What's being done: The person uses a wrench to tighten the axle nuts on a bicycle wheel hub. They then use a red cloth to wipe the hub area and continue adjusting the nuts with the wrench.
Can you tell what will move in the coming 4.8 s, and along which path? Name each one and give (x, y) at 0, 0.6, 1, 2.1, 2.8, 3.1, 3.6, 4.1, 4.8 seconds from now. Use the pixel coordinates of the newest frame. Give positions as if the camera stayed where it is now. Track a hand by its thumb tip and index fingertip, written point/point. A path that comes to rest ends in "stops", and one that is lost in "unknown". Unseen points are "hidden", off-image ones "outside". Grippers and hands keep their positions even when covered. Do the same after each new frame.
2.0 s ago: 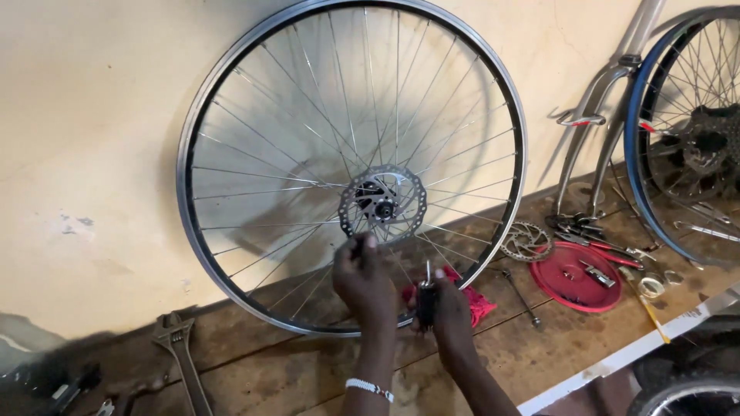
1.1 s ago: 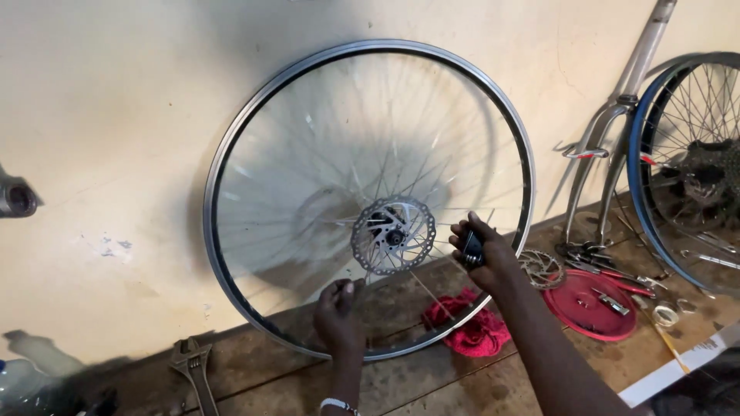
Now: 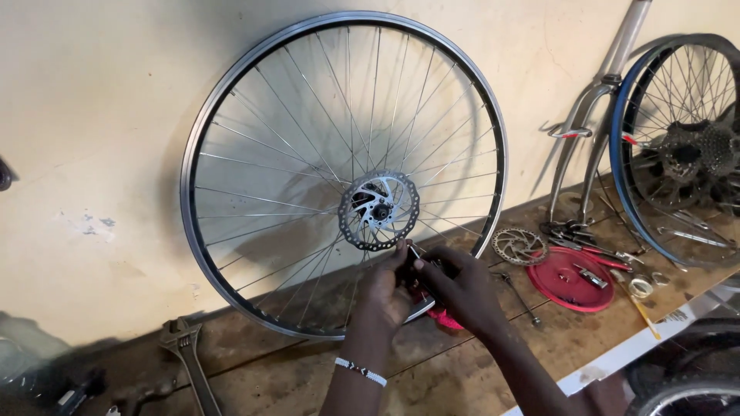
black folding multi-tool wrench: (414, 266) (410, 263) (409, 260) (400, 246) (408, 247) (409, 245) (408, 245) (401, 240) (408, 245)
left hand: (407, 239)/(412, 243) (405, 238)/(409, 240) (400, 232)/(407, 228) (391, 223)/(395, 231) (397, 216)/(400, 225) (396, 216)/(405, 218) (396, 219)/(404, 221) (397, 210)/(402, 211) (397, 213)/(404, 223)
right hand: (413, 262)/(416, 262) (412, 254)/(413, 253) (405, 249)/(416, 251) (395, 227)/(400, 227) (402, 227)/(410, 240) (391, 255)/(415, 237) (391, 259)/(418, 246) (412, 230)/(426, 239) (395, 230)/(415, 259)

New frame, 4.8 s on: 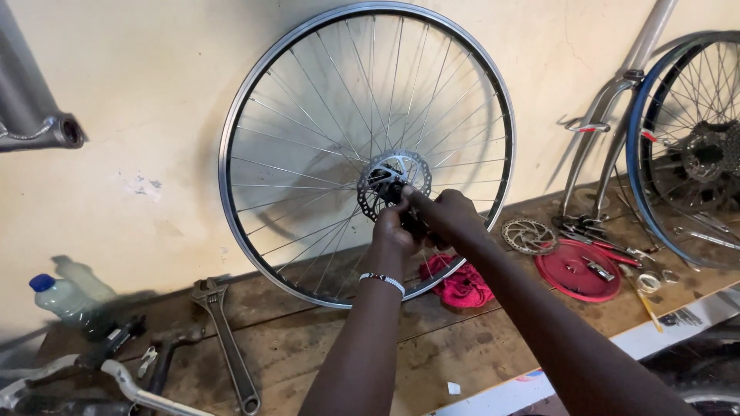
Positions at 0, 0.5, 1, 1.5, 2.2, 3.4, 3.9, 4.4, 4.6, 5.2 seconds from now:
black folding multi-tool wrench: (416, 220) (427, 210) (433, 211) (427, 224) (429, 209) (417, 215) (432, 203) (422, 220) (424, 208) (423, 217)
left hand: (409, 192)/(415, 201) (411, 192)/(416, 208) (422, 208)/(422, 205) (421, 199)/(425, 202) (410, 196)/(419, 199) (405, 195)/(411, 194) (405, 202)/(411, 203) (406, 197)/(416, 196) (411, 209)/(420, 211) (416, 191)/(419, 204)
right hand: (404, 202)/(421, 230) (428, 197)/(421, 209) (430, 207)/(428, 224) (420, 212)/(430, 238) (436, 211)/(431, 221) (421, 232)/(424, 210) (408, 207)/(426, 228) (428, 214)/(431, 218) (430, 212)/(423, 212) (416, 209)/(421, 224)

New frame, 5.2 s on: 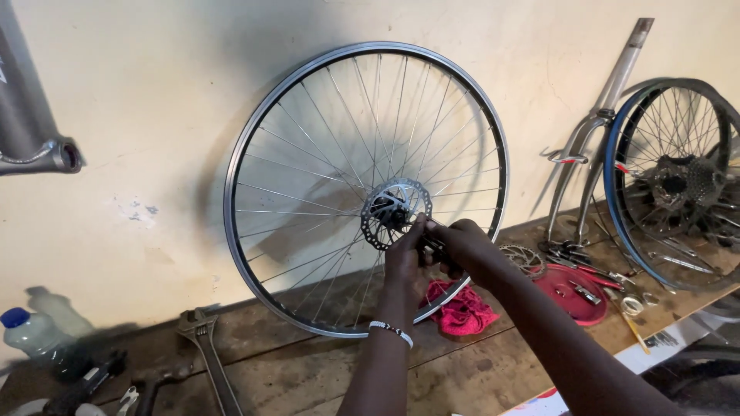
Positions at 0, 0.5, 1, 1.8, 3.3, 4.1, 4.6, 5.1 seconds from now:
black folding multi-tool wrench: (431, 242) (439, 239) (434, 235) (428, 248) (431, 242) (423, 243) (429, 226) (442, 237)
left hand: (424, 216)/(427, 229) (426, 218)/(434, 238) (411, 208)/(436, 223) (422, 211)/(429, 234) (409, 229)/(434, 239) (408, 225)/(431, 227) (371, 241)/(355, 241) (365, 233)/(353, 251)
right hand: (424, 234)/(429, 248) (450, 217)/(439, 246) (441, 223)/(440, 228) (441, 262)/(448, 241) (440, 223)/(444, 243) (424, 250)/(437, 231) (425, 234)/(436, 228) (420, 222)/(437, 229)

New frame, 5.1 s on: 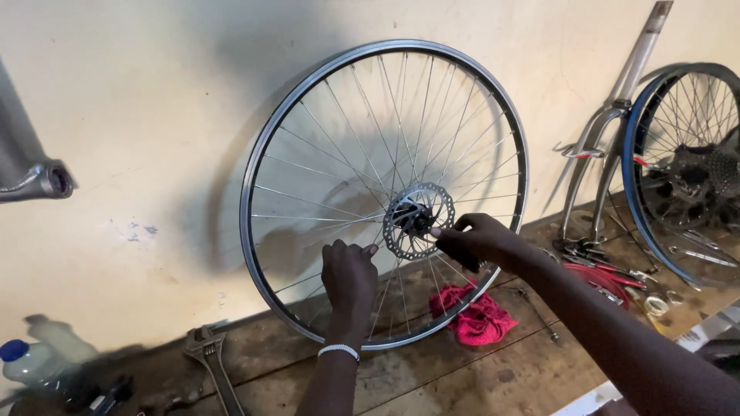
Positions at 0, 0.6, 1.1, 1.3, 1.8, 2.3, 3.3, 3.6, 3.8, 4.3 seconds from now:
black folding multi-tool wrench: (458, 248) (458, 241) (439, 235) (456, 244) (444, 241) (459, 243) (456, 248) (443, 237) (438, 242) (468, 246)
right hand: (433, 234)/(451, 240) (435, 225)/(438, 237) (431, 246)/(441, 250) (441, 231)/(437, 243) (428, 253)/(451, 232) (435, 233)/(439, 241) (439, 217)/(439, 243) (430, 245)/(448, 236) (431, 261)/(442, 248) (430, 242)/(440, 251)

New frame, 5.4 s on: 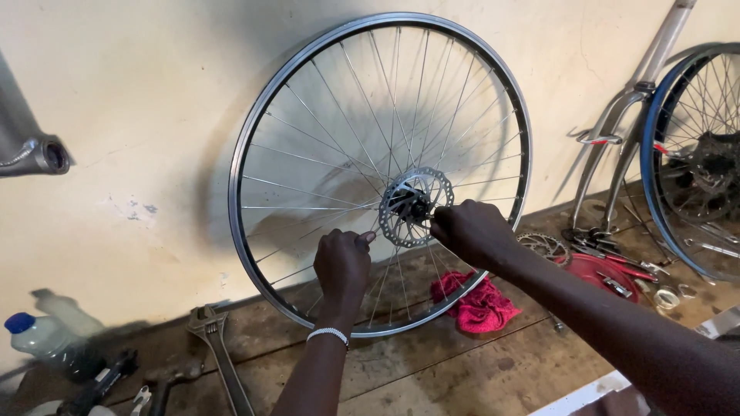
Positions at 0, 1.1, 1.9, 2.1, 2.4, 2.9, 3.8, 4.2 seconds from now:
black folding multi-tool wrench: (439, 220) (445, 237) (451, 240) (448, 228) (439, 224) (430, 212) (432, 225) (467, 237)
left hand: (369, 232)/(360, 250) (368, 231)/(362, 249) (371, 234)/(361, 251) (368, 237)/(361, 248) (369, 238)/(360, 247) (371, 235)/(364, 250) (372, 244)/(371, 250) (380, 248)/(374, 254)
right hand: (429, 226)/(447, 233) (427, 216)/(430, 228) (436, 220)/(439, 229) (436, 224)/(445, 223) (430, 230)/(443, 222) (430, 227)/(427, 219) (430, 213)/(434, 217) (436, 223)/(442, 230)

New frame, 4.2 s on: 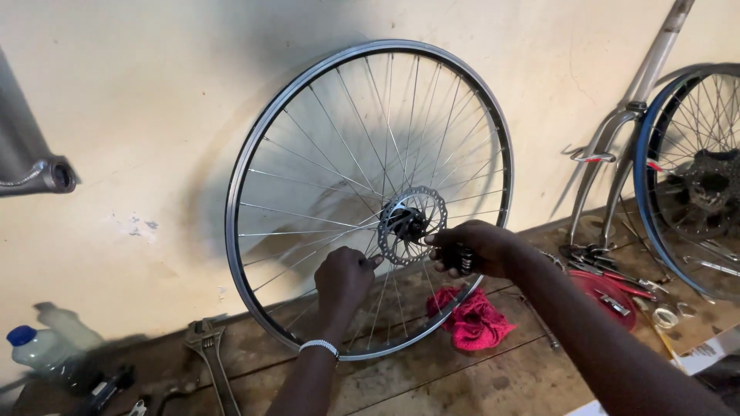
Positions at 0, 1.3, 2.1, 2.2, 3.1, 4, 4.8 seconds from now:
black folding multi-tool wrench: (457, 255) (413, 263) (418, 249) (420, 250) (451, 308) (424, 300) (432, 299)
left hand: (372, 266)/(366, 271) (366, 263)/(363, 279) (368, 265)/(354, 269) (367, 269)/(354, 264) (401, 271)/(418, 284) (429, 276)/(428, 271) (443, 267)/(437, 264)
right hand: (426, 242)/(433, 248) (421, 232)/(419, 245) (402, 254)/(409, 265) (405, 253)/(411, 263) (445, 285)/(444, 303) (435, 294)/(425, 291) (422, 299)/(435, 295)

